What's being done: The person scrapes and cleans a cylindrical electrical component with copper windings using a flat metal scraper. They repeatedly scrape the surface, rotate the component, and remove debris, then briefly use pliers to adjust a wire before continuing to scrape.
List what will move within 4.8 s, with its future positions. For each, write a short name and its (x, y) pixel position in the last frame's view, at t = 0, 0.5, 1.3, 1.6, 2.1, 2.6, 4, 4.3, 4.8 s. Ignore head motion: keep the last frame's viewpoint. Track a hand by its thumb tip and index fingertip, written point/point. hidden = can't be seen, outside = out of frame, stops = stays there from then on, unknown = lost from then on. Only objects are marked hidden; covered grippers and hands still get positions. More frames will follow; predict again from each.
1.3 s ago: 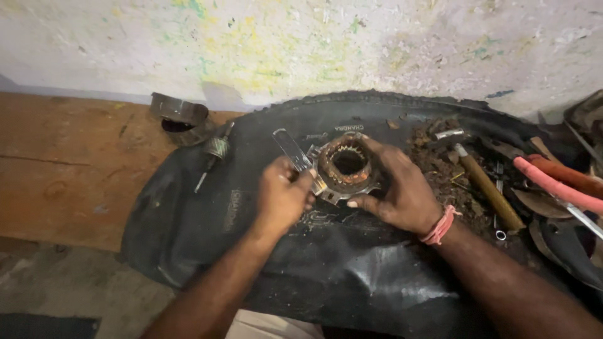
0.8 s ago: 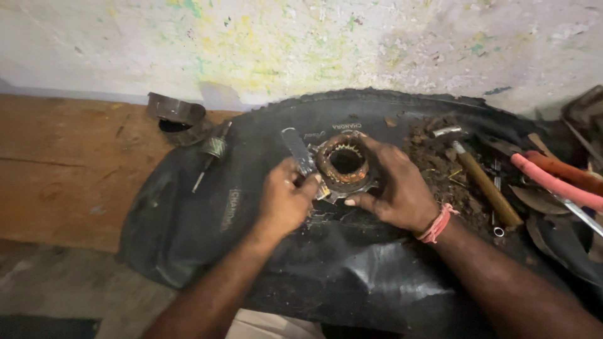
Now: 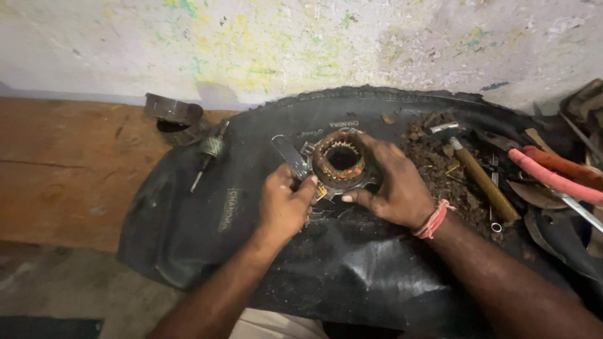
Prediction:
flat dark scraper tool: (296, 163) (295, 162) (312, 183) (322, 166) (417, 119) (410, 120) (397, 126) (402, 120) (453, 87)
round metal motor end cover: (173, 110) (173, 110) (173, 110) (173, 110) (194, 116) (197, 95) (257, 159) (269, 141) (311, 77)
left hand: (314, 179)/(306, 183) (314, 180)/(311, 180) (328, 200)/(331, 204) (335, 182)/(329, 169) (203, 115)/(193, 75) (179, 142)/(192, 117) (273, 173)/(249, 131) (220, 122)/(263, 113) (279, 64)/(310, 56)
right hand: (345, 201)/(360, 133) (346, 198)/(360, 133) (346, 195)/(359, 131) (365, 191)/(376, 136) (404, 151)/(411, 140) (399, 149)/(403, 139) (395, 154)/(400, 135) (406, 145)/(408, 139) (479, 69)/(479, 65)

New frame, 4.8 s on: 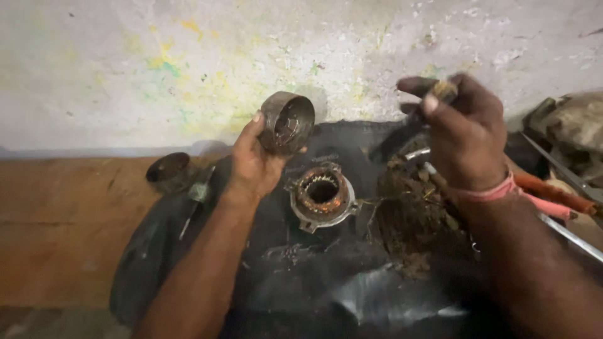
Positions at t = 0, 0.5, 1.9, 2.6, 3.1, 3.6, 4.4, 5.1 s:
flat dark scraper tool: (413, 124) (362, 127) (347, 137) (356, 129) (352, 133) (347, 138) (353, 129) (346, 127)
round metal motor end cover: (286, 123) (300, 129) (329, 122) (332, 128) (332, 130) (325, 130) stops
left hand: (257, 114)/(285, 103) (291, 144)/(297, 108) (318, 137)/(327, 97) (321, 147)/(331, 96) (338, 144)/(330, 98) (317, 142)/(328, 101) (323, 151)/(329, 98) (335, 139)/(328, 99)
right hand: (432, 109)/(432, 105) (361, 142)/(350, 119) (343, 139)/(349, 136) (352, 129)/(362, 130) (353, 136)/(358, 135) (339, 153)/(345, 148) (354, 128)/(362, 128) (353, 130)/(356, 133)

